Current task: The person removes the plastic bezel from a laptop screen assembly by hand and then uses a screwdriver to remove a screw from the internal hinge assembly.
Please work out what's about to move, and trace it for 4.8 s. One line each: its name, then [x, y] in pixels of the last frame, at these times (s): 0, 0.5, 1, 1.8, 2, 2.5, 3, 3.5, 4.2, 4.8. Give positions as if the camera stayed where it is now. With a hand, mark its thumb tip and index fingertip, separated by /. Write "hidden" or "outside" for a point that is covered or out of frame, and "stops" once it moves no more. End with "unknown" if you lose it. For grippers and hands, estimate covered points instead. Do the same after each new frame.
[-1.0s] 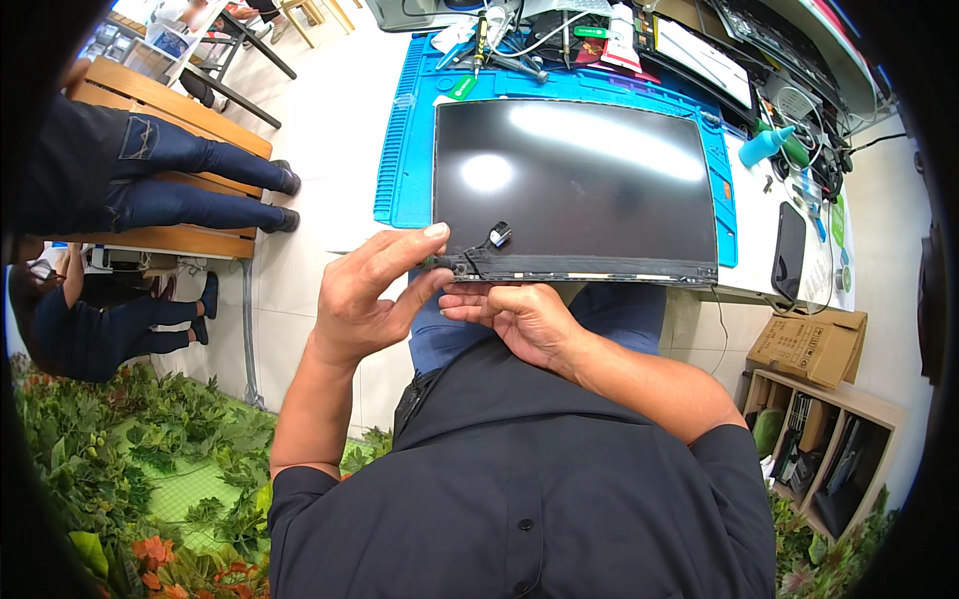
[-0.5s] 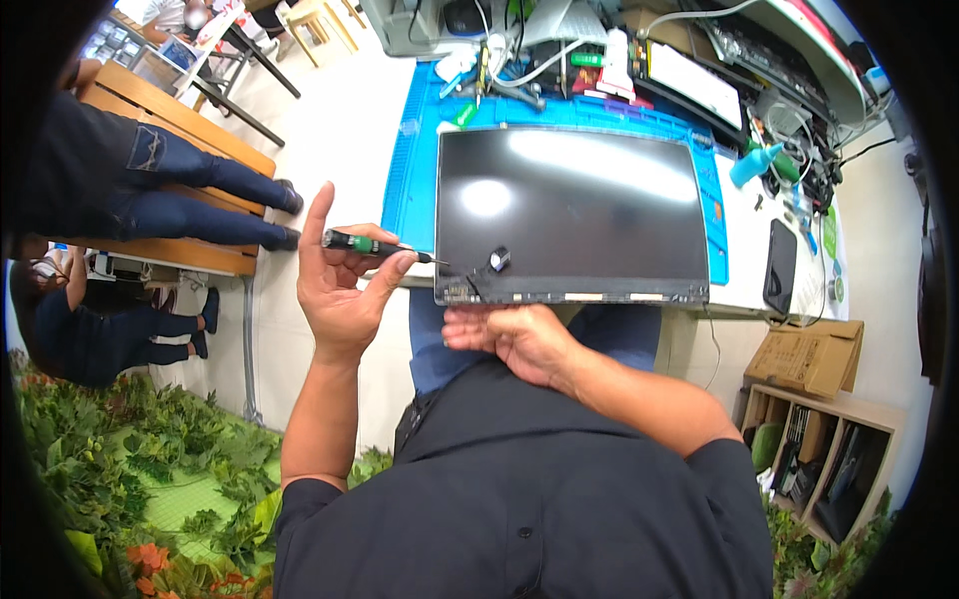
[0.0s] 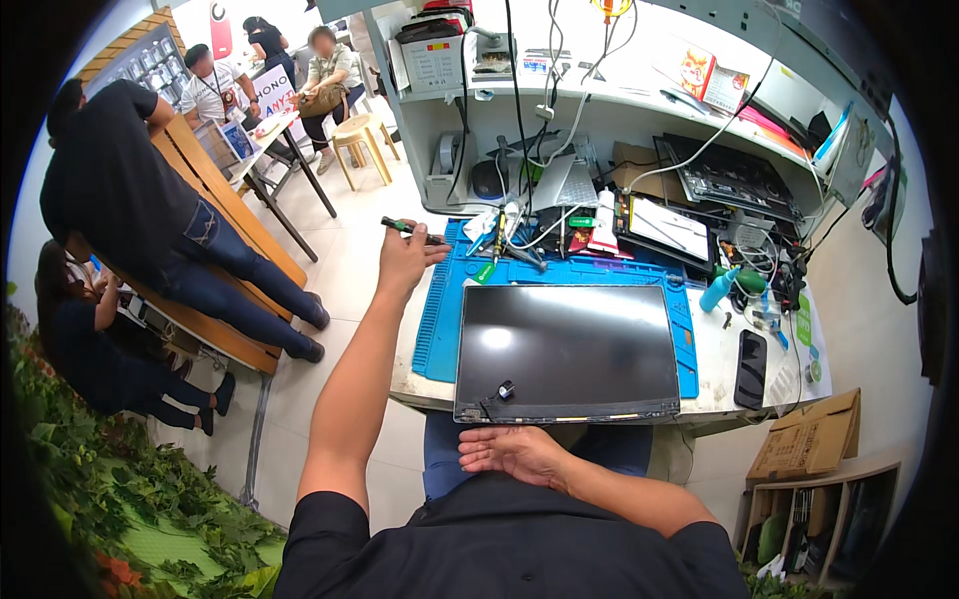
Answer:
green and black precision screwdriver: [415, 232] [429, 221] [434, 219] [452, 392] [459, 407] [472, 415] hidden hidden hidden hidden
left hand: [421, 223]/[419, 226] [450, 225]/[428, 216] [460, 243]/[435, 215] [470, 407]/[428, 339] [470, 420]/[455, 374] [466, 423]/[474, 396] [469, 425]/[479, 407] [472, 425]/[478, 409] stops
right hand: [487, 446]/[462, 439] [492, 448]/[465, 441] [490, 443]/[464, 438] [477, 431]/[471, 417] [468, 428]/[463, 415] stops

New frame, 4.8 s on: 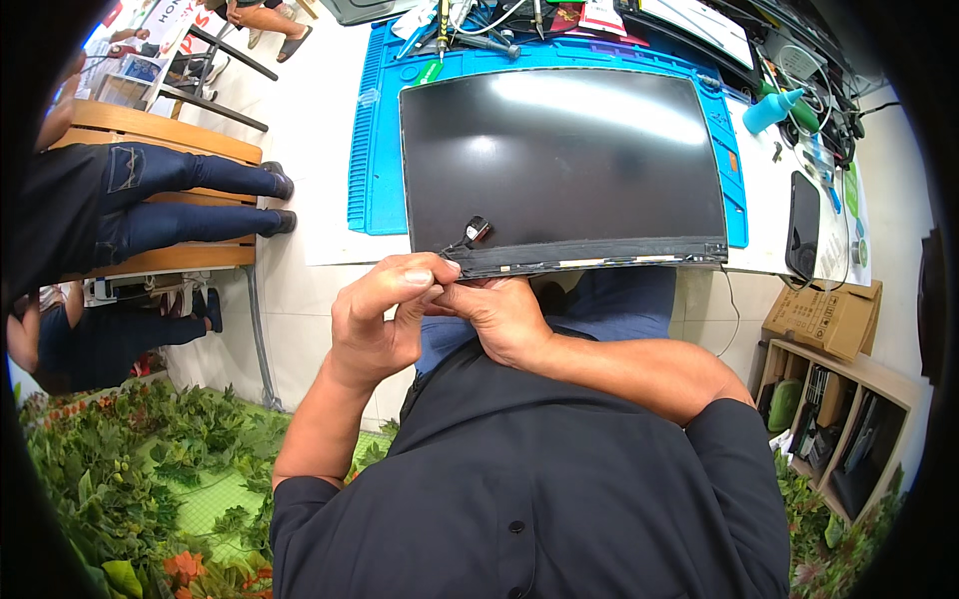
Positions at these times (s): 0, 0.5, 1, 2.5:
green and black precision screwdriver: hidden hidden [363, 261] [384, 27]
left hand: [436, 285]/[426, 275] [441, 286]/[410, 269] [382, 270]/[303, 217] [387, 52]/[377, 42]
right hand: [432, 289]/[428, 275] [433, 286]/[426, 272] [412, 281]/[412, 273] [820, 266]/[823, 266]

